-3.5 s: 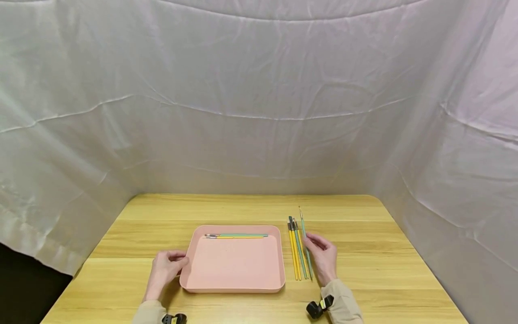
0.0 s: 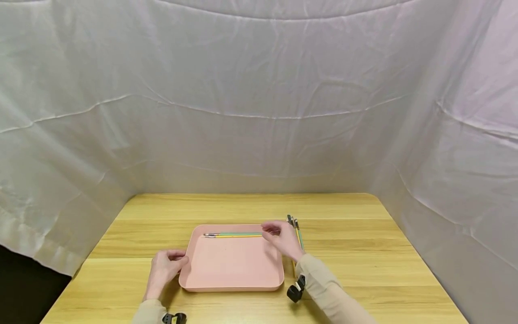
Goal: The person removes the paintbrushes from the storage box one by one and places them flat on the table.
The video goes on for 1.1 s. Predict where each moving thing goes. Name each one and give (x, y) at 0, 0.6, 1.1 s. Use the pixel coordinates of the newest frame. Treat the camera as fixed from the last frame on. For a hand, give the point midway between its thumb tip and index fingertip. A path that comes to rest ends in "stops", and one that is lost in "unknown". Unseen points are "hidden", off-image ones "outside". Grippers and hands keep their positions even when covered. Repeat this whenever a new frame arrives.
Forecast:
right hand: (263, 230) (245, 233) (237, 235)

